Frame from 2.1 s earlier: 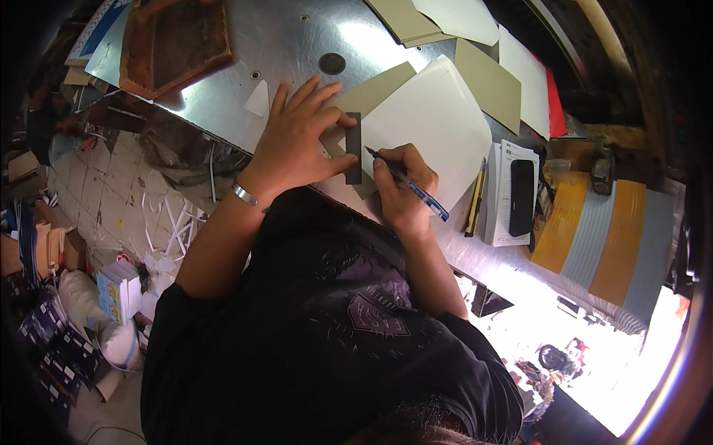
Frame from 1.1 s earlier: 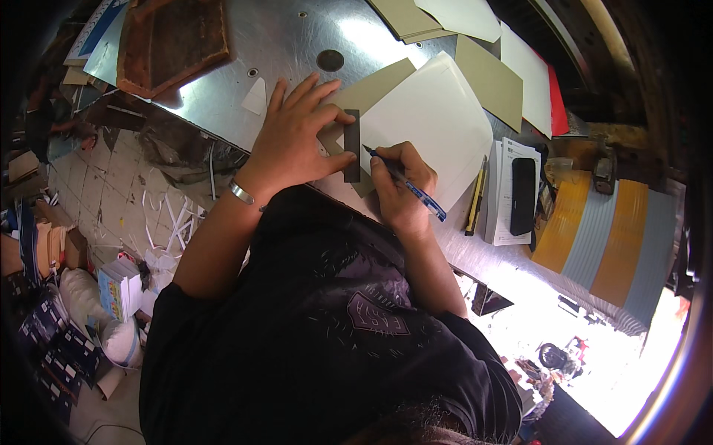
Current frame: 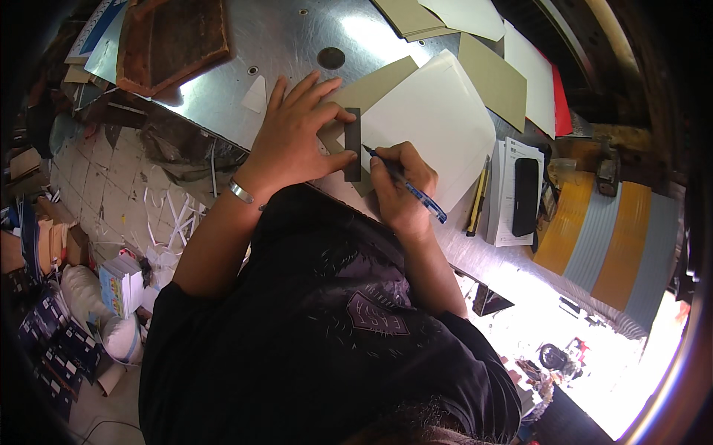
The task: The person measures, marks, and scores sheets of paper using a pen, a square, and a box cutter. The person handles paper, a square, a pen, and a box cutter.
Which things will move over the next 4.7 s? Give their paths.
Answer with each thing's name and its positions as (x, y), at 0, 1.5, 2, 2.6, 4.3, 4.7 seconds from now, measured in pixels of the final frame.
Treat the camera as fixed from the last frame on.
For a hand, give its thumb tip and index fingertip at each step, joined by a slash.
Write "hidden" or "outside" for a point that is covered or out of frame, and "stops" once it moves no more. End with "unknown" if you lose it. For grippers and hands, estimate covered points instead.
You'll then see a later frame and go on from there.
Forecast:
blue ballpoint pen: (405, 184) (407, 181) (405, 180) (405, 182) (422, 170) (421, 171)
right hand: (375, 162)/(382, 157) (376, 158)/(383, 154) (375, 157)/(382, 153) (376, 158)/(383, 154) (387, 149)/(388, 146) (387, 149)/(389, 146)

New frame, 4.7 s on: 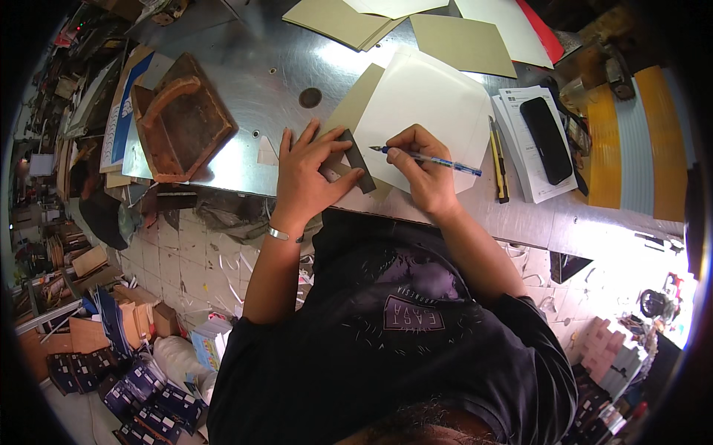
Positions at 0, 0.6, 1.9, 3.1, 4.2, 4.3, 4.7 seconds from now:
blue ballpoint pen: (426, 159) (450, 183) (501, 78) stops
yellow and black box cutter: (498, 162) (498, 162) (500, 159) (376, 162) (367, 158) stops
right hand: (389, 152)/(391, 150) (417, 162)/(418, 146) (507, 181)/(509, 149) (394, 180)/(376, 141) (392, 183)/(375, 145) (392, 183)/(375, 144) (387, 188)/(376, 144)

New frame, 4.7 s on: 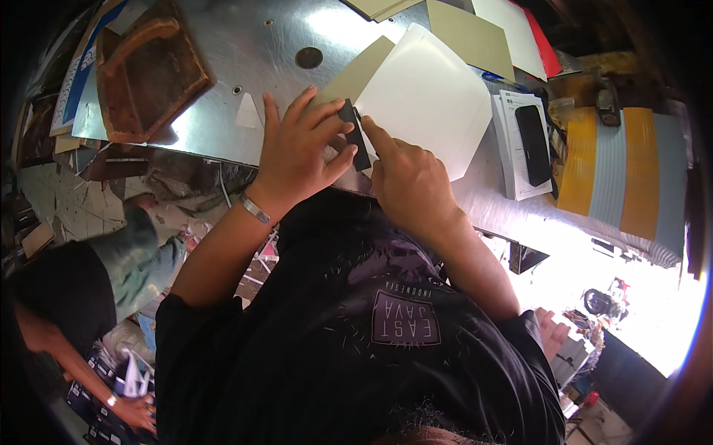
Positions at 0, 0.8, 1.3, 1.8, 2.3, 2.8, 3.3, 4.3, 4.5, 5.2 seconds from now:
short dark metal ruler (square): (355, 136) (354, 135) (351, 133) (321, 110) (313, 113) (309, 120) (310, 117) (348, 116) (352, 118) (347, 122)
white paper sheet with red reverse: (423, 102) (423, 102) (423, 102) (426, 116) (422, 153) (447, 158) (427, 110) stops
yellow and black box cutter: (368, 133) (378, 173) (409, 191) (434, 176) (434, 225) (541, 194) (415, 174) (396, 176) stops
small white paper triangle: hidden hidden hidden (352, 139) (348, 137) (344, 134) (339, 131) (339, 131) (325, 115) (282, 89)
left hand: (349, 148)/(342, 128) (349, 147)/(341, 130) (348, 145)/(337, 127) (324, 135)/(313, 102) (325, 166)/(317, 123) (375, 208)/(387, 175) (309, 134)/(290, 106) (351, 131)/(333, 105) (355, 138)/(340, 108) (352, 150)/(349, 109)
right hand: (379, 168)/(374, 119) (397, 204)/(382, 160) (415, 214)/(412, 166) (418, 199)/(437, 160) (446, 231)/(446, 212) (527, 189)/(521, 160) (424, 174)/(410, 140) (407, 180)/(392, 148) (407, 181)/(392, 148) unknown

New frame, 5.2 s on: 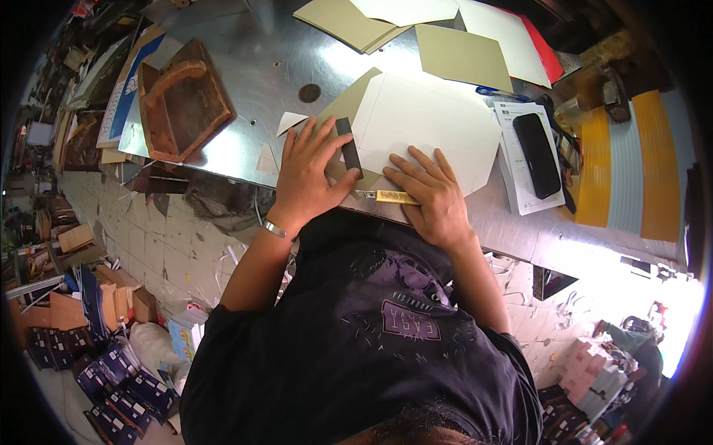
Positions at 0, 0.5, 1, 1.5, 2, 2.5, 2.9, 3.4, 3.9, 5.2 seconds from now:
yellow and black box cutter: (396, 197) (396, 198) (397, 198) (401, 196) (401, 196) (402, 195) (402, 195) (436, 195) (390, 157) (367, 153)

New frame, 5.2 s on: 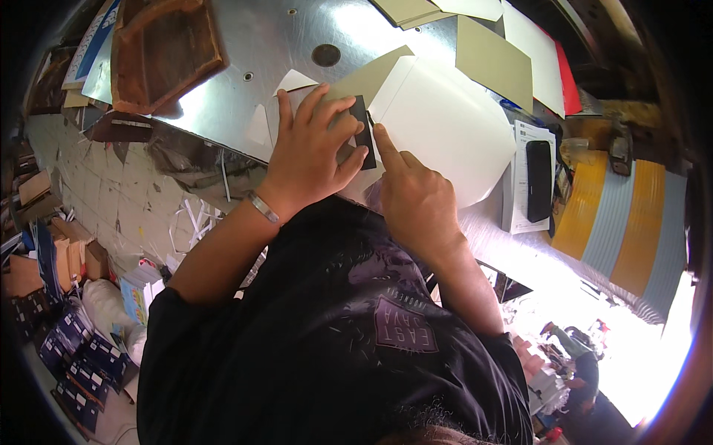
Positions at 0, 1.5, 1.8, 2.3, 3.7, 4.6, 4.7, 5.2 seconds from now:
short dark metal ruler (square): (363, 132) (351, 127) (333, 109) (333, 109) (333, 109) (333, 109) (340, 102) (322, 143)
white paper sheet with red reverse: (441, 129) (439, 128) (435, 127) (423, 140) outside outside stops
yellow and black box cutter: (377, 138) (447, 176) (438, 175) (471, 198) (499, 214) (472, 196) (442, 182) (411, 137)
olive cardboard sheet: (365, 82) (365, 82) (365, 82) (365, 82) (365, 82) (365, 82) (383, 116) (382, 119)
left hand: (359, 149)/(353, 129) (356, 136)/(344, 92) (294, 89)/(278, 48) (389, 200)/(406, 151) outside (339, 132)/(348, 80) (348, 183)/(364, 135) (317, 195)/(336, 176)
right hand: (388, 185)/(385, 127) (430, 200)/(452, 164) (421, 196)/(442, 168) (444, 206)/(462, 182) (486, 237)/(481, 192) (451, 196)/(456, 184) (434, 177)/(437, 162) (408, 149)/(407, 125)

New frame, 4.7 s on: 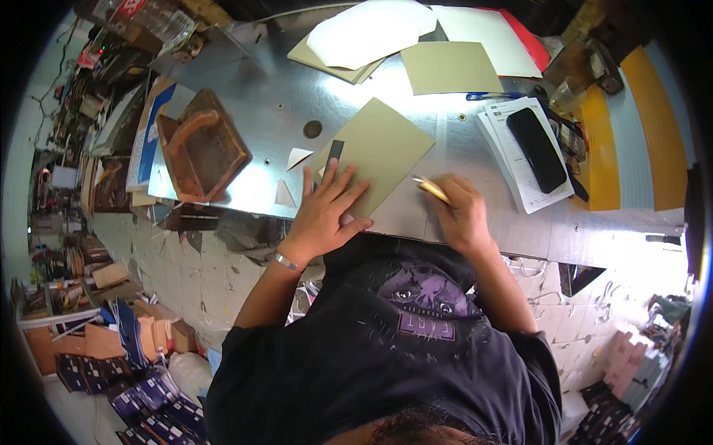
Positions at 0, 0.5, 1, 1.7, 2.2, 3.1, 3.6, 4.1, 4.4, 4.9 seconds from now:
short dark metal ruler (square): (333, 161) (333, 196) (312, 185) (248, 198) (303, 192) (261, 148) (266, 169) (238, 182) (228, 185) (255, 177)
yellow and black box cutter: (436, 192) (400, 167) (406, 165) (420, 150) (421, 147) (348, 117) (342, 146) (399, 115) (393, 118) (401, 109)
small white paper triangle: (284, 195) (284, 195) (284, 195) (252, 213) (233, 194) hidden hidden hidden hidden hidden
small white paper triangle: (322, 172) (322, 172) (322, 172) (258, 191) (248, 193) hidden hidden hidden hidden hidden
left hand: (368, 222)/(366, 180) (346, 239)/(356, 220) (297, 206)/(297, 189) (243, 212)/(240, 206) (287, 187)/(293, 163) (253, 155)/(252, 152) (256, 174)/(255, 171) (242, 189)/(241, 187) (236, 190)/(231, 189) (249, 182)/(244, 174)
right hand: (427, 191)/(425, 178) (402, 177)/(393, 158) (404, 174)/(396, 155) (414, 165)/(406, 151) (415, 163)/(407, 148) (341, 134)/(339, 131) (334, 153)/(332, 169) (403, 117)/(393, 137) (397, 111)/(390, 128) (398, 121)/(387, 136)

